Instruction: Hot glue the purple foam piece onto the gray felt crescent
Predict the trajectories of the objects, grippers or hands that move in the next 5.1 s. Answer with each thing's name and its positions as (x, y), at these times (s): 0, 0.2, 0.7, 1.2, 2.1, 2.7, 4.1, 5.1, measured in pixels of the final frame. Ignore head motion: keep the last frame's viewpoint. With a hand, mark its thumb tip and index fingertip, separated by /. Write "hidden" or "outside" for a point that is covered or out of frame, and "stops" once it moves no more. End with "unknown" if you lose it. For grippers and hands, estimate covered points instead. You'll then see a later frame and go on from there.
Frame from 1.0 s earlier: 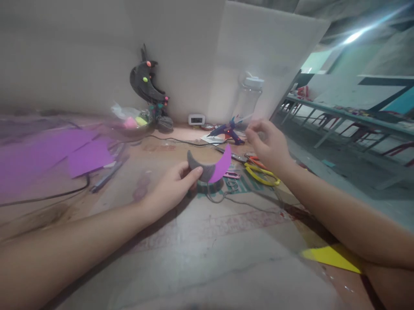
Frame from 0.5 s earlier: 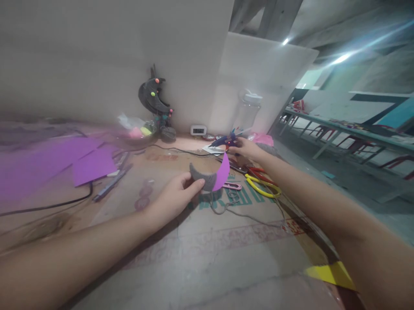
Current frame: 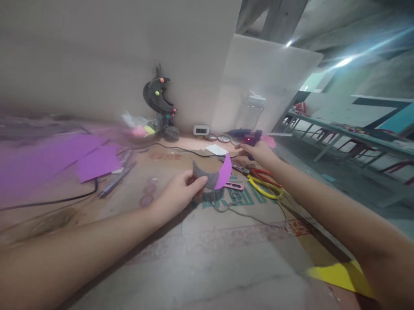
blue hot glue gun: (246, 137) (268, 145) (255, 191) (250, 196) (249, 196) (250, 196) (251, 190) (253, 188)
right hand: (240, 145)/(238, 147) (255, 156)/(251, 156) (243, 197)/(247, 196) (238, 204)/(246, 203) (238, 205)/(246, 202) (238, 201)/(249, 202) (241, 195)/(251, 197) (243, 192)/(251, 194)

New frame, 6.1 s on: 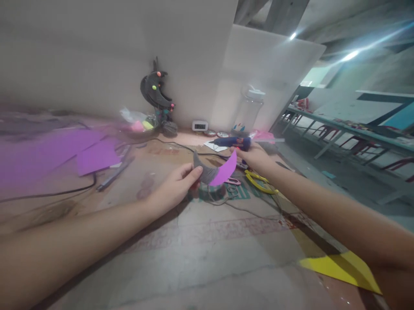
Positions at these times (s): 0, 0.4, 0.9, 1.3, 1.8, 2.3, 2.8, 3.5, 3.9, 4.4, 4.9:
gray felt crescent with purple foam: (212, 176) (212, 179) (208, 169) (207, 174) (211, 177) (211, 182) (212, 184) (213, 187) (209, 187) (208, 191) (209, 192)
blue hot glue gun: (233, 144) (221, 136) (222, 140) stops
left hand: (204, 168)/(203, 180) (205, 170)/(200, 183) (202, 170)/(200, 175) (203, 172)/(201, 165) (209, 185)/(207, 175) (214, 194)/(207, 180) (215, 195)/(209, 182) (213, 195)/(213, 180) (208, 176)/(207, 163) (210, 179)/(214, 173) (210, 180)/(216, 172)

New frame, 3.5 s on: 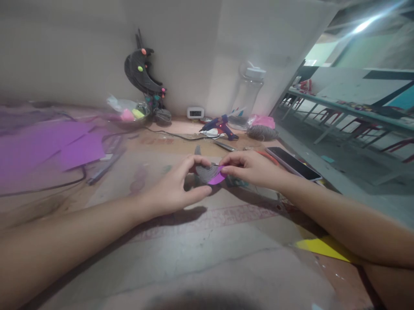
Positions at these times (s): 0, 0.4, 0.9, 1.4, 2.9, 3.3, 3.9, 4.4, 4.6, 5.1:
gray felt crescent with purple foam: (209, 175) (205, 176) (204, 180) (205, 181) (211, 164) stops
left hand: (209, 183)/(209, 168) (203, 164)/(203, 151) (205, 167)/(210, 161) (205, 168)/(213, 160) (203, 168)/(196, 136) (206, 176)/(205, 152) (206, 177)/(207, 154) (203, 175)/(208, 155) stops
right hand: (221, 171)/(218, 172) (216, 176)/(217, 181) (216, 176)/(216, 179) (217, 173)/(217, 176) (220, 160)/(220, 168) (219, 165)/(216, 171) (219, 167)/(216, 177) stops

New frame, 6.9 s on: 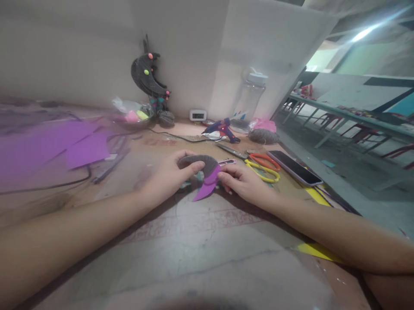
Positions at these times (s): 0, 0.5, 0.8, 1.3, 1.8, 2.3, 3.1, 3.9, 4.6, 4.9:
gray felt crescent with purple foam: (209, 170) (210, 171) (210, 168) (204, 162) (206, 163) (206, 164) (201, 163) stops
blue hot glue gun: (221, 128) (221, 128) (221, 128) (221, 128) (221, 128) (223, 122) (236, 171) (230, 178) stops
left hand: (205, 163)/(201, 163) (207, 165)/(200, 178) (206, 165)/(201, 175) (200, 158)/(194, 175) (202, 160)/(195, 177) (203, 160)/(197, 177) (197, 157)/(193, 173) stops
right hand: (217, 175)/(219, 186) (216, 177)/(223, 189) (217, 172)/(221, 181) (237, 150)/(235, 150) (230, 139)/(231, 128) (224, 133)/(227, 129) (233, 179)/(233, 179) (227, 184)/(231, 183) stops

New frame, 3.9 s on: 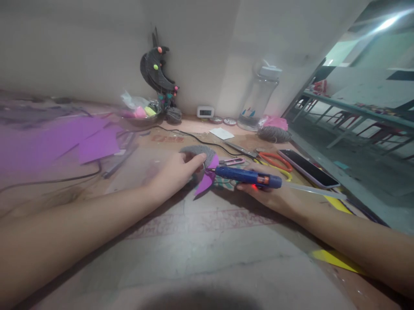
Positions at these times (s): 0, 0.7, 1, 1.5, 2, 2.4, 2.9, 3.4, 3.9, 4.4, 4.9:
blue hot glue gun: (248, 177) (247, 178) (247, 178) (247, 178) (249, 177) (250, 175) (252, 171) (256, 167) (257, 165) (263, 157) (265, 163)
right hand: (237, 184)/(241, 182) (236, 184)/(242, 183) (237, 185)/(243, 184) (236, 184)/(243, 184) (239, 181)/(243, 182) (239, 180)/(243, 180) (242, 175)/(245, 176) (245, 173)/(247, 175) (245, 172)/(248, 172) (247, 166)/(249, 168) (248, 171)/(249, 171)

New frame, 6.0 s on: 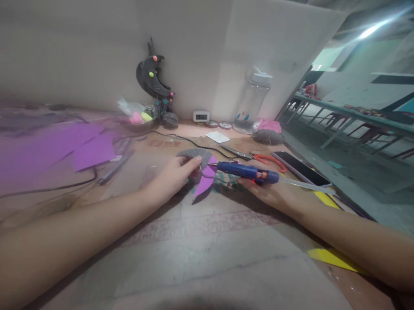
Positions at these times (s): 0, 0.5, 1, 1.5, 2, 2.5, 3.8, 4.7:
blue hot glue gun: (246, 172) (247, 172) (248, 170) (248, 167) (250, 158) (259, 136) (232, 129) (232, 129)
left hand: (202, 158)/(198, 171) (203, 159)/(198, 172) (203, 159)/(198, 172) (204, 159)/(198, 173) (205, 159)/(200, 172) (207, 160)/(200, 176) (203, 157)/(197, 173) (207, 166)/(202, 180)
right hand: (239, 177)/(241, 177) (240, 176)/(244, 178) (240, 174)/(245, 176) (242, 172)/(242, 172) (244, 165)/(243, 166) (251, 143)/(252, 142) (218, 179)/(219, 169) (226, 167)/(226, 169)

